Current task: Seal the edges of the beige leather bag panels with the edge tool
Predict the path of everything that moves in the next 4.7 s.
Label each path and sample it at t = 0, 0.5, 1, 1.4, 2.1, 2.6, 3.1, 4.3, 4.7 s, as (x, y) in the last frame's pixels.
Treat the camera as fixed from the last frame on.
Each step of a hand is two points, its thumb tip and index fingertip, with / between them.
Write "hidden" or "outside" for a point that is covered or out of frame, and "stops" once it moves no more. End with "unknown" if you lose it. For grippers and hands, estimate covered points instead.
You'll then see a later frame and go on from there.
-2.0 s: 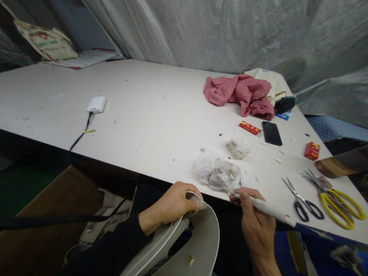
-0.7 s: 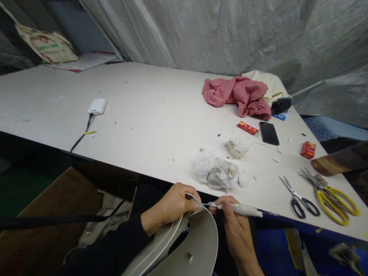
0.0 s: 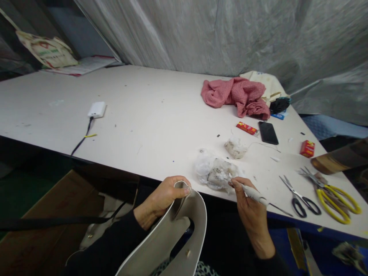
beige leather bag: (174, 236) (179, 240) (180, 242) (180, 243) (177, 249) outside outside outside outside
white wrapped edge tool: (252, 193) (246, 202) (239, 201) (231, 188) (227, 234) (209, 233) (203, 262) (199, 249) (195, 252)
left hand: (195, 192)/(189, 190) (198, 201)/(194, 197) (200, 205)/(196, 201) (201, 204)/(197, 201) (196, 197)/(191, 195) (192, 215)/(190, 216) (185, 243)/(187, 244) outside outside
right hand: (235, 182)/(231, 182) (226, 193)/(219, 201) (218, 194)/(213, 203) (214, 184)/(209, 193) (203, 214)/(199, 215) (189, 221)/(192, 215) (178, 251)/(190, 249) (186, 236)/(190, 234) (181, 239)/(185, 235)

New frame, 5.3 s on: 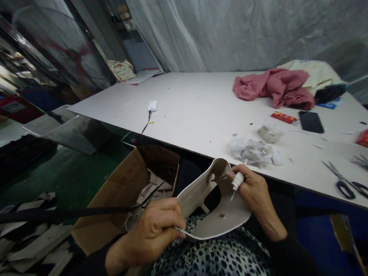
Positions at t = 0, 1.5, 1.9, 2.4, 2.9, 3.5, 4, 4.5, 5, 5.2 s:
beige leather bag: (213, 203) (221, 196) (222, 198) (218, 194) (222, 178) (228, 177) (228, 175) (225, 175) stops
white wrapped edge tool: (237, 182) (258, 196) (258, 196) (257, 194) (295, 171) (285, 157) (293, 161) (263, 183) (253, 184) (253, 188)
left hand: (183, 227)/(184, 240) (197, 197)/(195, 202) (195, 198)/(195, 205) (191, 193)/(193, 201) (203, 181)/(202, 188) (205, 179)/(205, 185) (209, 177)/(207, 183) (210, 183)/(209, 187) stops
right hand: (228, 173)/(229, 175) (247, 186)/(246, 190) (246, 186)/(245, 190) (247, 184)/(247, 190) (275, 156)/(274, 156) (268, 149)/(265, 152) (271, 151)/(268, 153) (233, 178)/(228, 184) (226, 180)/(222, 187) (224, 180)/(219, 187)

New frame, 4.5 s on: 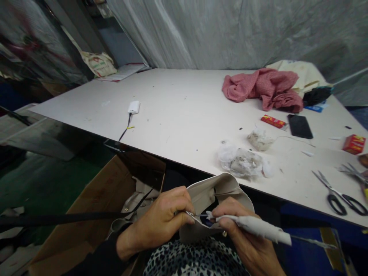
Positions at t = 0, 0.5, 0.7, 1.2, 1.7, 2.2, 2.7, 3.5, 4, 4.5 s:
beige leather bag: (212, 203) (210, 203) (210, 200) (212, 203) (208, 219) (207, 221) (196, 221) (200, 216) (200, 214) (202, 217)
white wrapped edge tool: (256, 227) (244, 225) (243, 234) (238, 241) (246, 269) (254, 206) (247, 254) (202, 260) (196, 259) (194, 254)
left hand: (193, 215)/(192, 222) (192, 217)/(191, 222) (192, 216)/(190, 222) (193, 224)/(190, 232) (185, 235)/(185, 244) (177, 241)/(176, 257) (170, 240)/(170, 254) (178, 234)/(180, 247) (176, 238)/(182, 251) (168, 236)/(175, 227)
right hand: (219, 217)/(213, 223) (210, 217)/(205, 225) (207, 222)/(202, 227) (205, 230)/(202, 238) (219, 237)/(211, 233) (239, 196)/(246, 189) (219, 225)/(218, 219) (189, 245)/(188, 232) (183, 250)/(185, 245) (177, 247)/(177, 236)

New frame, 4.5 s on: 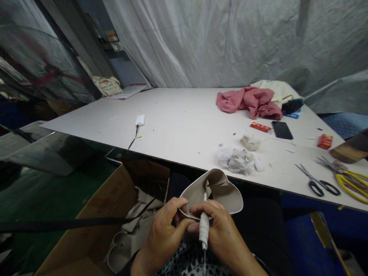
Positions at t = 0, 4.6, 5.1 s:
beige leather bag: (208, 198) hidden (187, 236)
white wrapped edge tool: (204, 226) (254, 231) (233, 220)
right hand: (190, 222)/(190, 214) (233, 239)/(228, 207) (225, 233)/(217, 208)

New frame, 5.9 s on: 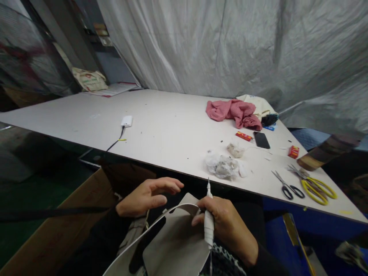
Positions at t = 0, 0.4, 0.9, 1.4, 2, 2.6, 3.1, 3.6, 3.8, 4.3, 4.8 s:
beige leather bag: (170, 244) (174, 243) (179, 245) (177, 240) (189, 227) (206, 200) (211, 191) (211, 185) (211, 184) stops
white wrapped edge tool: (209, 222) (212, 214) (219, 215) (225, 209) (230, 211) (264, 186) (249, 175) (254, 171) (254, 175) (248, 176) (245, 176)
small white glue bottle: (243, 171) (243, 171) (243, 171) (243, 171) (243, 171) (243, 171) (242, 168) (250, 164) (246, 169) (238, 171) (236, 171)
left hand: (171, 200)/(180, 193) (198, 220)/(205, 202) (201, 214)/(206, 205) (201, 211)/(201, 202) (203, 199)/(203, 200) (212, 183)/(210, 190) (215, 183)/(212, 191) (213, 177)/(210, 184) stops
right hand: (192, 218)/(196, 215) (201, 208)/(203, 208) (204, 208)/(208, 211) (203, 203)/(206, 207) (216, 194)/(212, 197) (252, 172)/(249, 171) (243, 169)/(244, 166) (248, 166)/(249, 165) (245, 169)/(246, 168) (238, 172)/(238, 168) (237, 172)/(237, 166)

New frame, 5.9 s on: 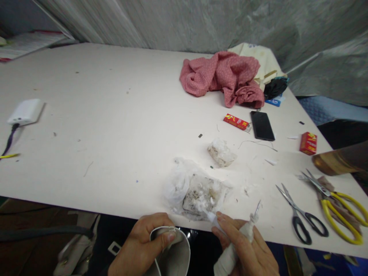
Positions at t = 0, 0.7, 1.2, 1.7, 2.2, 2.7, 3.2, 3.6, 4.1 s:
beige leather bag: (173, 255) (173, 254) (172, 257) (171, 263) outside outside outside outside outside
white wrapped edge tool: (233, 251) (250, 215) (267, 238) (259, 273) (252, 270) outside outside outside outside
small white glue bottle: (214, 219) (229, 200) (230, 197) stops
left hand: (175, 231)/(172, 242) (174, 232)/(172, 242) (174, 233)/(171, 242) (174, 236)/(172, 242) (174, 249)/(171, 256) outside outside outside outside
right hand: (223, 231)/(217, 222) (237, 200)/(232, 197) (252, 212)/(247, 193) (226, 238)/(222, 233) (218, 232)/(218, 225) (208, 269)/(202, 272) outside outside (236, 263)/(225, 256)

